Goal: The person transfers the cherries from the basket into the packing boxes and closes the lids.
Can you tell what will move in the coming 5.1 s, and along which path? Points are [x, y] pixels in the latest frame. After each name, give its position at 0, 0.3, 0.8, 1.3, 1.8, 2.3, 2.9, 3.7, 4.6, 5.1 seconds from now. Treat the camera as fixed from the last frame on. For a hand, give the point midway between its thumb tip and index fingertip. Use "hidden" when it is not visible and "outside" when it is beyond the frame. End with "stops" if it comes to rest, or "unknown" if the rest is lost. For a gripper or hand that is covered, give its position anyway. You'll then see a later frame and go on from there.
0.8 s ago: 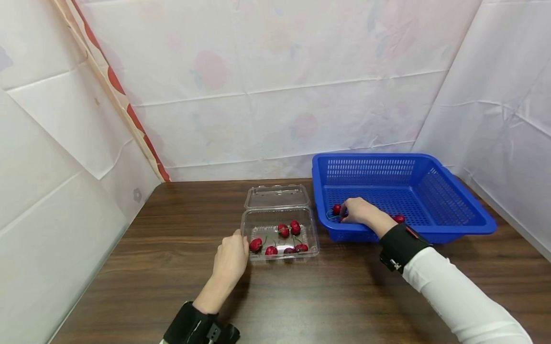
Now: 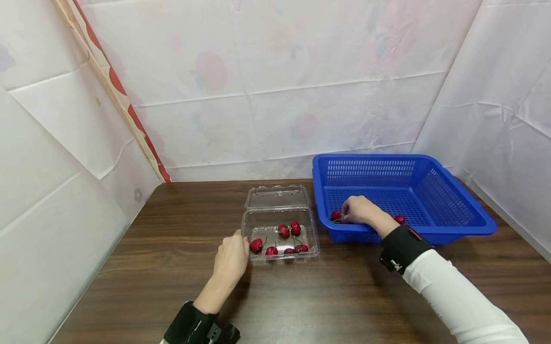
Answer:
bunch of red cherries: [338, 215] [339, 215] [346, 211] [348, 203] [341, 197] [326, 195] [301, 200] [279, 211] [273, 218] [274, 225]
right hand: [336, 221] [338, 218] [344, 215] [344, 209] [336, 204] [320, 202] [295, 206] [272, 216] [267, 224] [269, 230]

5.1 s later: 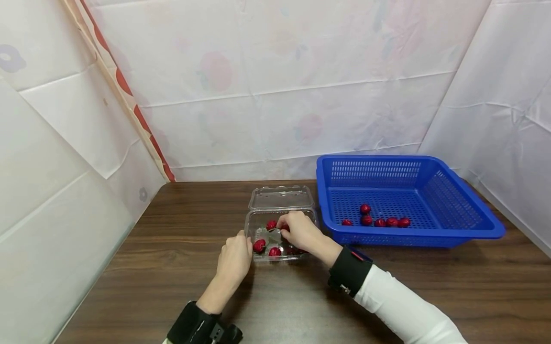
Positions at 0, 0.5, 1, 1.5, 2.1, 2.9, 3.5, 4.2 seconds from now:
right hand: [272, 231] [274, 235] [275, 236] [275, 231] [283, 224] [306, 209] [328, 205] [337, 212]

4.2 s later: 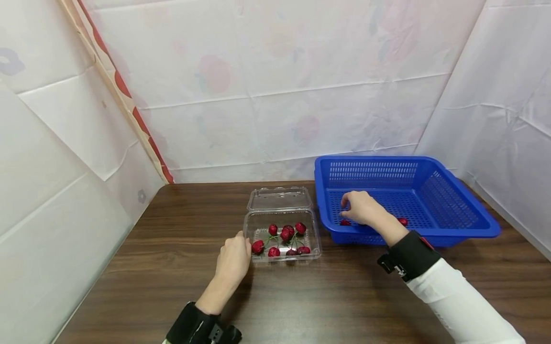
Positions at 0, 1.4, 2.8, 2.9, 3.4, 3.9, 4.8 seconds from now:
bunch of red cherries: [345, 223] [345, 223] [345, 221] [345, 221] [346, 219] [351, 212] [352, 201]
right hand: [335, 212] [336, 224] [339, 228] [340, 229] [341, 227] [343, 219] [341, 206]

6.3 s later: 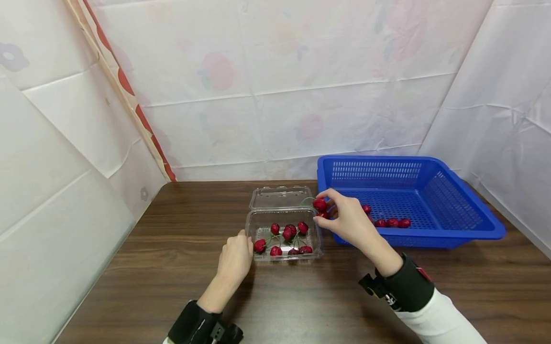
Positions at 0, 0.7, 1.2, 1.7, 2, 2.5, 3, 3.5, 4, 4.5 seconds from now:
bunch of red cherries: [323, 207] [307, 218] [299, 225] [296, 230] [296, 232] [296, 234] stops
right hand: [309, 211] [292, 221] [286, 228] [285, 232] [285, 233] [287, 237] [287, 240] [288, 240] [285, 237] [288, 232]

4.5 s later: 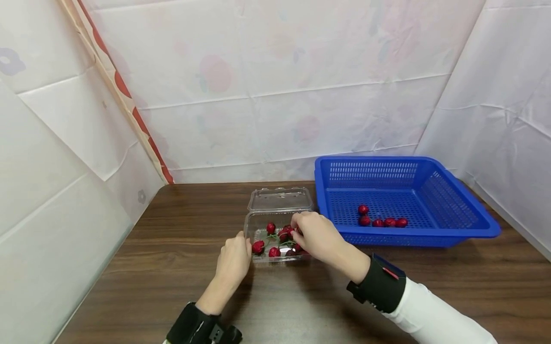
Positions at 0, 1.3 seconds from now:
right hand: [286, 233] [328, 206]

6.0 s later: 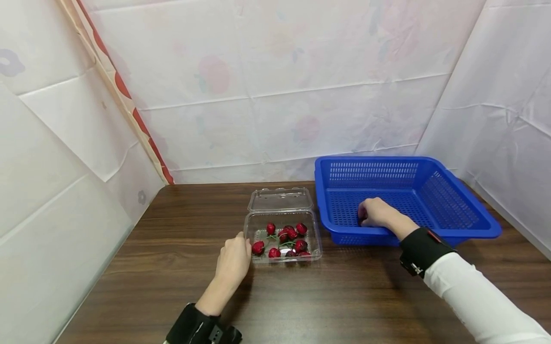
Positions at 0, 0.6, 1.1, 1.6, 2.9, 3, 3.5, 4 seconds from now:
bunch of red cherries: [362, 213] [360, 210] [361, 208] [361, 203] [336, 193] [332, 194] [315, 198] [297, 203]
right hand: [354, 223] [353, 217] [355, 213] [356, 207] [334, 199] [331, 200] [312, 205] [293, 210]

